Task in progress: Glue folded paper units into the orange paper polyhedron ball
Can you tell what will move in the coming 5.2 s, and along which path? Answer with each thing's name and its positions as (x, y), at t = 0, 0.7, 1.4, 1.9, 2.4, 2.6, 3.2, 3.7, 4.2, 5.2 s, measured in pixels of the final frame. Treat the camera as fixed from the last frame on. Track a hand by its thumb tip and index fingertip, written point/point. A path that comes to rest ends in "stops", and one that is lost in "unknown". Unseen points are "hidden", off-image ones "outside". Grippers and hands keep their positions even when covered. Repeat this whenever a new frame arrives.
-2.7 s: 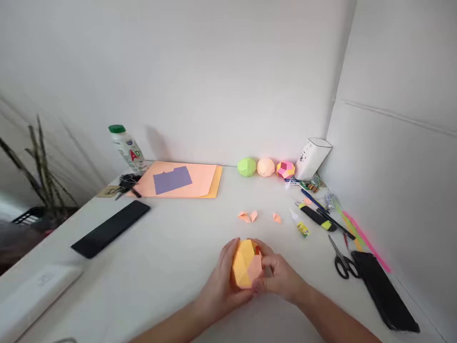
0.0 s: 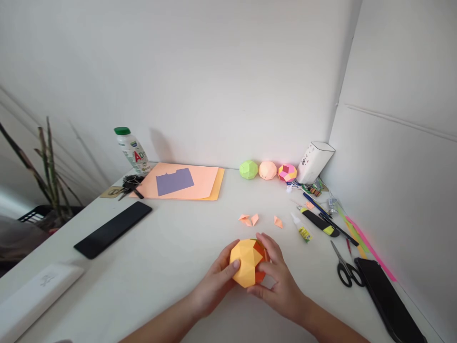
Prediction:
orange and peach paper polyhedron ball: (248, 263) (242, 266) (247, 254) (242, 247) (242, 236) (235, 238) stops
folded peach paper unit: (278, 223) (278, 223) (278, 223) (278, 223) (278, 223) (279, 224) (255, 301) (250, 297) (242, 288) (236, 296)
small glue bottle with yellow label: (302, 230) (302, 230) (302, 230) (302, 230) (302, 230) (302, 230) (302, 230) (302, 230) (302, 222) (267, 268)
left hand: (238, 256)/(246, 240) (229, 240)/(255, 256) (247, 274)/(231, 238) (231, 262)/(221, 238) (228, 264)/(222, 238) (228, 257)/(221, 237) (254, 301)/(264, 298) (263, 296)/(250, 301) (257, 281)/(254, 294) (259, 287)/(253, 296)
right hand: (248, 288)/(251, 282) (260, 278)/(253, 261) (254, 281)/(252, 261) (273, 244)/(266, 252) (279, 229)/(276, 220) (282, 227)/(277, 230) (261, 306)/(262, 311) (258, 277)/(263, 283) (300, 223)/(304, 220) (272, 272)/(276, 263)

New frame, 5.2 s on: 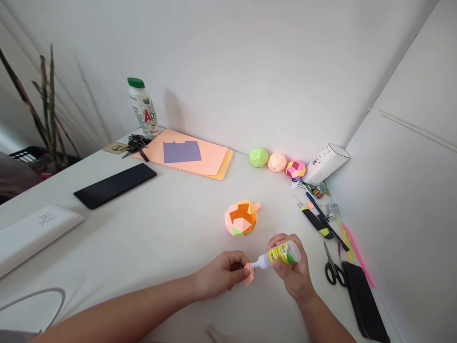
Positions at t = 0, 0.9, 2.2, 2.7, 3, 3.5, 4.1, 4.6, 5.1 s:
right hand: (275, 259)/(278, 251) (271, 261)/(275, 253) (269, 262)/(276, 256) (277, 253)/(270, 244) (275, 264)/(270, 249) (276, 268)/(272, 253) (277, 266)/(273, 252) (274, 271)/(272, 255) (285, 263)/(280, 249)

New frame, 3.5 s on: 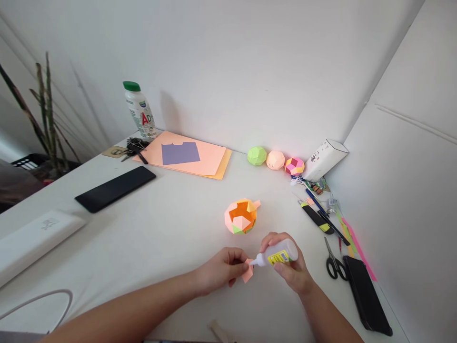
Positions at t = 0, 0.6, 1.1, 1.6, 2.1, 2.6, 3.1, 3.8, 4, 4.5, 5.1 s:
orange and peach paper polyhedron ball: (240, 216) (240, 216) (240, 216) (240, 216) (242, 216) (244, 226) (241, 226) (254, 241) (255, 243) (254, 241) (257, 247)
folded peach paper unit: (247, 271) (247, 271) (247, 271) (250, 267) (232, 231) (244, 259) (244, 257) (243, 255) (245, 267) (244, 272) (243, 265)
small glue bottle with yellow label: (278, 253) (279, 252) (279, 257) (284, 253) (285, 241) (284, 241) (282, 241) (292, 243) (290, 237) (290, 238) (294, 242)
left hand: (259, 264)/(247, 273) (258, 265)/(248, 274) (257, 264)/(247, 273) (256, 262)/(246, 271) (233, 228)/(233, 240) (238, 261)/(245, 265) (227, 254)/(233, 255) (247, 249)/(254, 252) (250, 259)/(246, 272) (237, 278)/(247, 283) (245, 258)/(246, 274)
right hand: (276, 264)/(271, 249) (276, 261)/(272, 248) (273, 266)/(271, 251) (284, 258)/(280, 245) (291, 236)/(284, 230) (292, 237)/(282, 231) (288, 236)/(280, 230) (299, 241)/(292, 231) (300, 233)/(290, 227) (299, 233)/(289, 228) (304, 240)/(294, 231)

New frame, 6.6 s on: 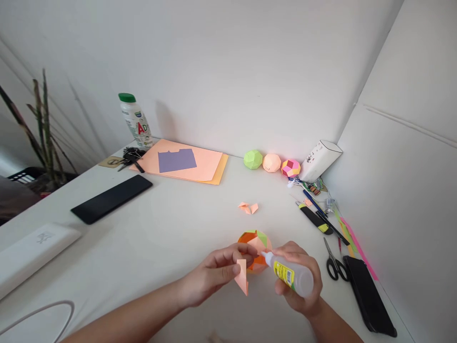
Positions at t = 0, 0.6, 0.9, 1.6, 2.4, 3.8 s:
right hand: (275, 287)/(286, 258) (276, 284)/(288, 257) (272, 287)/(285, 260) (276, 287)/(286, 256) (275, 282)/(287, 255) (280, 279)/(287, 252)

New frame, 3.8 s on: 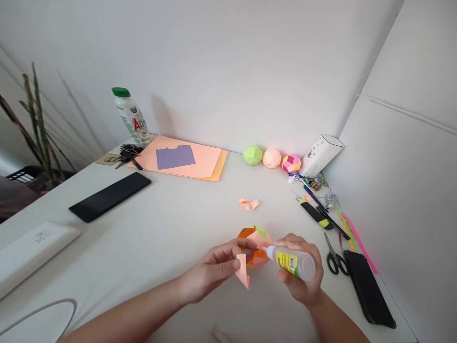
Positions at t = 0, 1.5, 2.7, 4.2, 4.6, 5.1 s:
folded peach paper unit: (242, 271) (242, 274) (247, 287) stops
small glue bottle with yellow label: (291, 261) (290, 232) (285, 264) (282, 234) (284, 234) (286, 232)
left hand: (243, 261)/(244, 272) (242, 278)/(248, 286) (239, 289)/(250, 298) stops
right hand: (281, 275)/(289, 248) (301, 225)/(288, 222) (276, 285)/(282, 251) (289, 228)/(282, 226) stops

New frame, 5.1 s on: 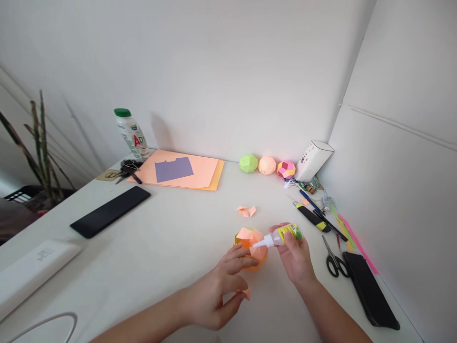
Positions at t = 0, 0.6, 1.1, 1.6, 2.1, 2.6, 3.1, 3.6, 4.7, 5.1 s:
orange and peach paper polyhedron ball: (251, 248) (241, 238) (242, 238) (242, 239) (242, 239) (242, 238) (242, 239) (242, 239) (248, 247) (247, 255)
folded peach paper unit: (247, 293) (244, 271) (244, 274) (244, 275) (244, 275) (244, 271) (243, 260) (262, 241) (270, 232) (269, 235)
small glue bottle with yellow label: (281, 235) (275, 242) (278, 237) (305, 224) (295, 216) (292, 220) stops
left hand: (238, 295)/(250, 302) (239, 274)/(246, 279) (236, 276)/(246, 281) (234, 277)/(247, 283) (233, 275)/(246, 282) (233, 271)/(246, 277) (240, 260)/(248, 265) (219, 230)/(225, 220) (236, 248)/(239, 232) (238, 242)/(245, 237)
right hand: (286, 231)/(280, 229) (273, 248)/(280, 241) (275, 240)/(282, 236) (312, 226)/(309, 221) (293, 215)/(292, 210) (290, 222)/(290, 218) (273, 237)/(269, 235) (265, 242)/(261, 251) (274, 230)/(266, 233) (272, 231)/(267, 238)

